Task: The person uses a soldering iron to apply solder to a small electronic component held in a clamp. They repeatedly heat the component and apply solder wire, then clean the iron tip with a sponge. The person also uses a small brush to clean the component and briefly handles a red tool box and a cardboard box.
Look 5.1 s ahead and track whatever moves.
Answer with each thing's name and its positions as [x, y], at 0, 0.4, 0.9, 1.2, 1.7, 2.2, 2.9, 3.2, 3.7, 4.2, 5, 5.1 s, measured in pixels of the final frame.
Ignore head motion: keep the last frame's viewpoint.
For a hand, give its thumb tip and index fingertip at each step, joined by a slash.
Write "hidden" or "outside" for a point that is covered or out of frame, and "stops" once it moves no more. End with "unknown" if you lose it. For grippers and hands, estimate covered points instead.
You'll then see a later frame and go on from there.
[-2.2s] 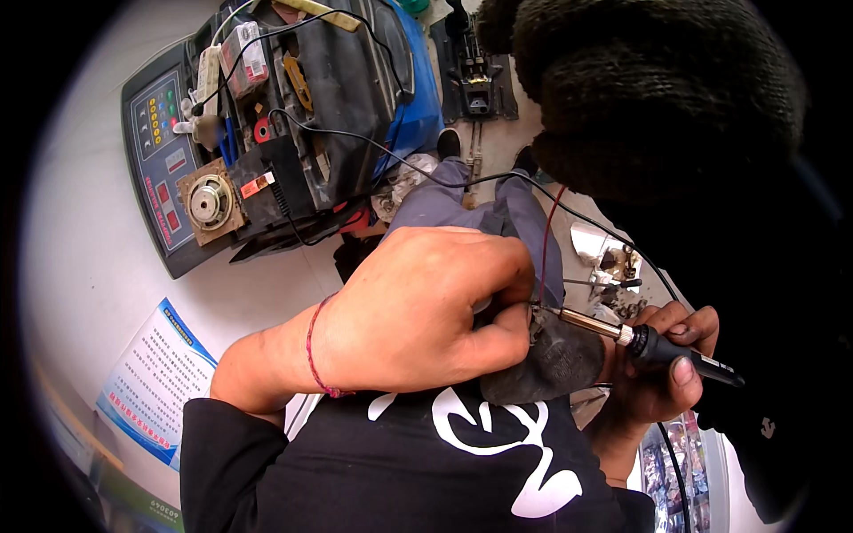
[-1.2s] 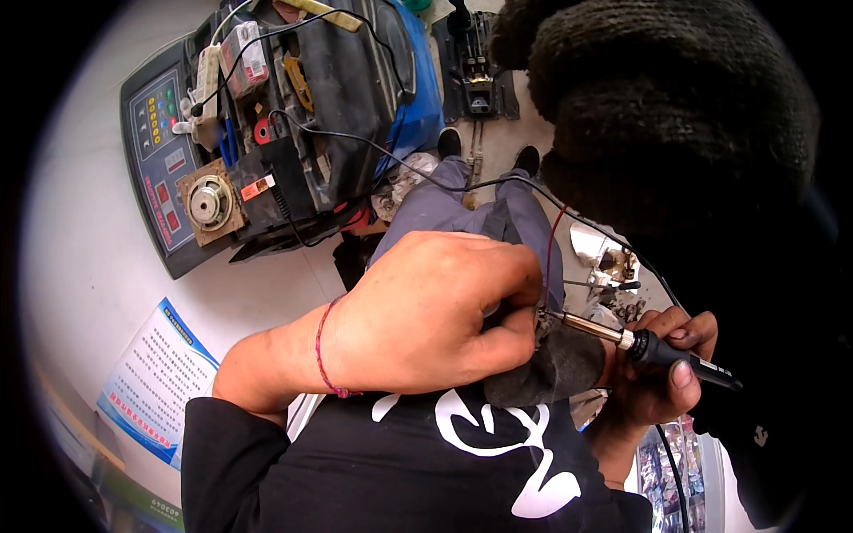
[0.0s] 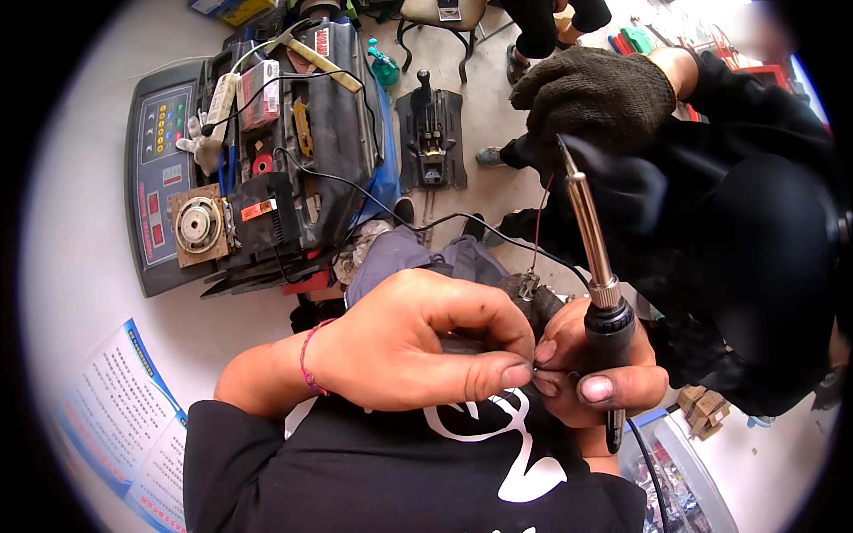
black-handled soldering iron: [606, 309] [660, 309] [615, 308] [596, 294] [586, 287] [583, 290] [587, 300] [587, 301] [588, 298] [588, 298] [587, 308] [585, 308]
spool of solder wire: [460, 342] [429, 346] [432, 299] [449, 294] hidden hidden hidden hidden hidden hidden hidden hidden
left hand: [515, 399]/[509, 368] [491, 374]/[488, 353] [469, 300]/[460, 293] [478, 293]/[471, 282] [465, 267]/[479, 248] [469, 278]/[489, 256] [480, 279]/[500, 262] [478, 279]/[500, 265] [483, 288]/[510, 267] [483, 281]/[508, 268] stops
right hand: [525, 394]/[578, 394] [652, 414]/[658, 371] [645, 324]/[639, 300] [630, 301]/[621, 285] [622, 293]/[612, 280] [618, 296]/[611, 282] [620, 306]/[613, 292] [622, 306]/[615, 293] [618, 307]/[614, 292] [621, 303]/[616, 290] [613, 328]/[614, 303] [610, 332]/[615, 304]

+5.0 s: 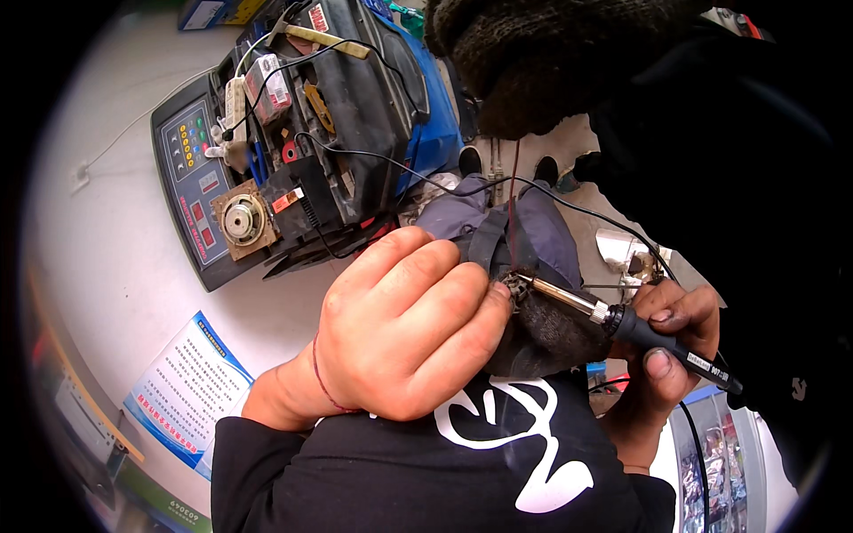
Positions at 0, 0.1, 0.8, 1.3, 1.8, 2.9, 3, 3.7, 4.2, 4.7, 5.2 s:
black-handled soldering iron: [624, 324] [621, 325] [619, 330] [614, 344] [606, 356] [585, 376] [585, 377] [593, 373] [597, 369] [602, 361] [611, 363]
left hand: [476, 289]/[490, 286] [474, 291]/[488, 289] [474, 282]/[482, 278] [482, 290]/[490, 287] [481, 296]/[487, 290] [480, 290]/[491, 278] [481, 290]/[492, 278] [492, 284]/[501, 270] stops
right hand: [649, 364]/[666, 317] [644, 369]/[665, 321] [641, 378]/[668, 328] [621, 397]/[664, 351] [600, 405]/[652, 370] [569, 426]/[629, 408] [570, 425]/[630, 405] [582, 420]/[636, 402] [583, 421]/[640, 398] [586, 414]/[644, 388] [602, 417]/[658, 387]

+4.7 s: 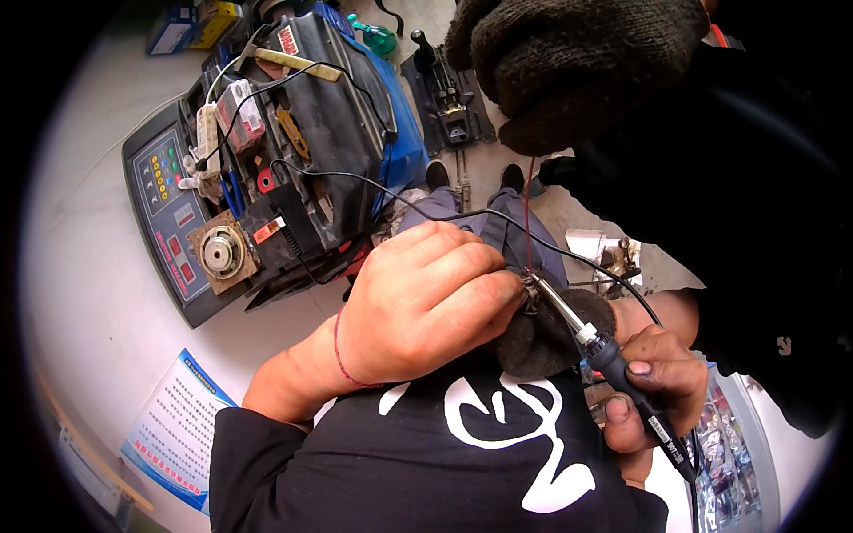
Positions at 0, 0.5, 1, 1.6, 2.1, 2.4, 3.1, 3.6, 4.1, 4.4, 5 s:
black-handled soldering iron: [601, 352] [608, 352] [629, 338] [638, 315] [623, 311] [622, 306] [623, 302] [628, 298] [632, 299] [656, 307] [692, 387]
spool of solder wire: hidden hidden hidden hidden [424, 310] [426, 314] [425, 310] [429, 306] [432, 308] [429, 310] [397, 328]
left hand: [495, 290]/[509, 278] [494, 291]/[510, 280] [461, 278]/[466, 267] [446, 291]/[445, 280] [451, 294]/[454, 285] [454, 296]/[457, 287] [456, 290]/[457, 281] [458, 288]/[462, 276] [461, 290]/[465, 280] [460, 291]/[463, 279] [413, 297]/[413, 290]
right hand: [593, 399]/[641, 368] [608, 399]/[652, 366] [656, 368]/[675, 337] [680, 329]/[672, 305] [671, 311]/[657, 291] [670, 304]/[654, 287] [671, 301]/[656, 283] [676, 294]/[661, 277] [682, 299]/[667, 281] [705, 307]/[686, 286] [694, 437]/[709, 379]

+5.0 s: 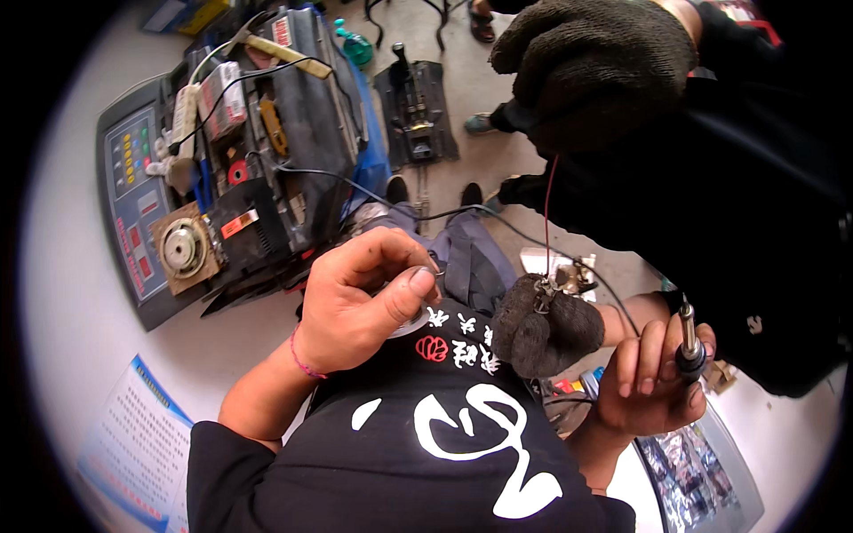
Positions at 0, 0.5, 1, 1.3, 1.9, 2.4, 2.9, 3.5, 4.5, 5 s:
black-handled soldering iron: [690, 353] [672, 405] [664, 389] [665, 369] [655, 334] [630, 336] [615, 338] [605, 329] [600, 332] [598, 326]
spool of solder wire: [408, 314] [395, 326] [440, 386] [450, 379] [439, 354] [459, 332] [459, 337] [465, 321] [462, 324] [460, 325]
left hand: [430, 279]/[423, 276] [415, 286]/[416, 283] [441, 349]/[438, 347] [453, 344]/[450, 344] [430, 323]/[430, 323] [491, 323]/[488, 301] [489, 328]/[489, 308] [496, 312]/[497, 296] [491, 313]/[495, 300] unknown
right hand: [701, 395]/[704, 344] [691, 433]/[689, 404] [688, 405]/[680, 375] [692, 385]/[679, 356] [685, 359]/[673, 329] [657, 346]/[651, 326] [648, 345]/[644, 328] [638, 341]/[637, 326] [632, 342]/[634, 323] [628, 337]/[634, 321]

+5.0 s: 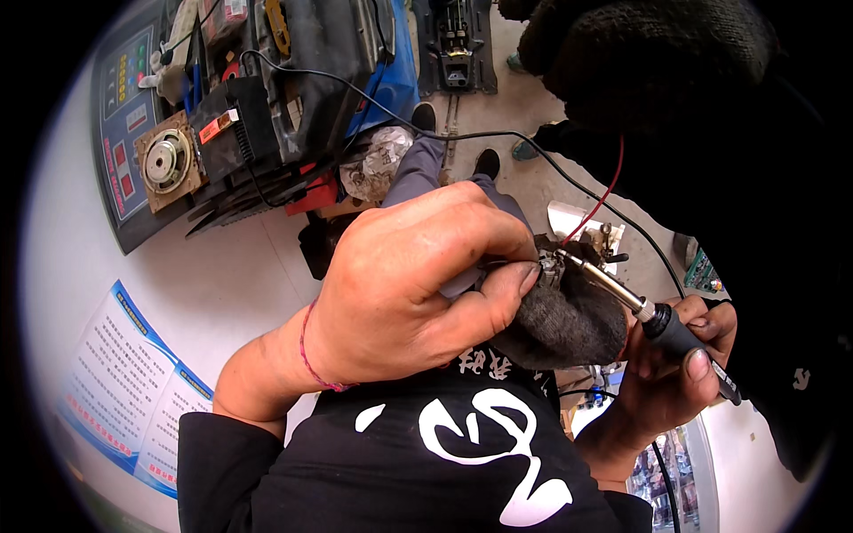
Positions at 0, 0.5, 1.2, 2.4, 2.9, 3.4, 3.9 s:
black-handled soldering iron: [658, 322] [654, 334] [714, 304] [636, 378] [305, 413] [261, 110] [249, 105]
spool of solder wire: [460, 284] [455, 285] hidden hidden hidden [285, 233] [206, 180]
right hand: [702, 353]/[703, 326] [696, 360]/[697, 330] [743, 355]/[731, 309] [690, 443]/[706, 374] [348, 451]/[361, 395] [257, 111]/[274, 97] [243, 110]/[252, 90]

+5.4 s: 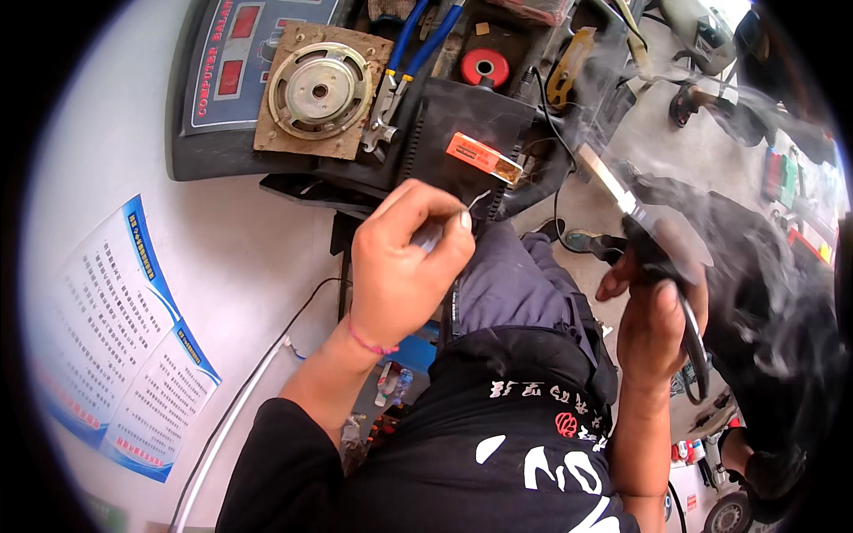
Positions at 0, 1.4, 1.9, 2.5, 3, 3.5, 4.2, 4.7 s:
black-handled soldering iron: [642, 233] [574, 238] [578, 231] [584, 236] [591, 237] [610, 242] [709, 301] [694, 505]
spool of solder wire: [428, 236] [468, 195] [471, 193] [471, 190] [464, 192] [467, 214] [474, 262] [686, 486]
small orange box of rosin flux: [484, 159] [492, 157] [492, 157] [496, 157] [495, 159] [493, 160] [507, 162] hidden
left hand: [461, 223]/[457, 219] [492, 191]/[488, 183] [494, 188]/[491, 182] [499, 185]/[496, 178] [495, 185]/[493, 180] [495, 183]/[493, 179] [510, 220]/[509, 218] [728, 457]/[722, 444]
right hand: [671, 289]/[658, 219] [567, 264]/[593, 240] [576, 255]/[596, 235] [588, 262]/[605, 240] [598, 266]/[616, 243] [625, 269]/[635, 246] [733, 346]/[729, 305] [693, 525]/[705, 503]

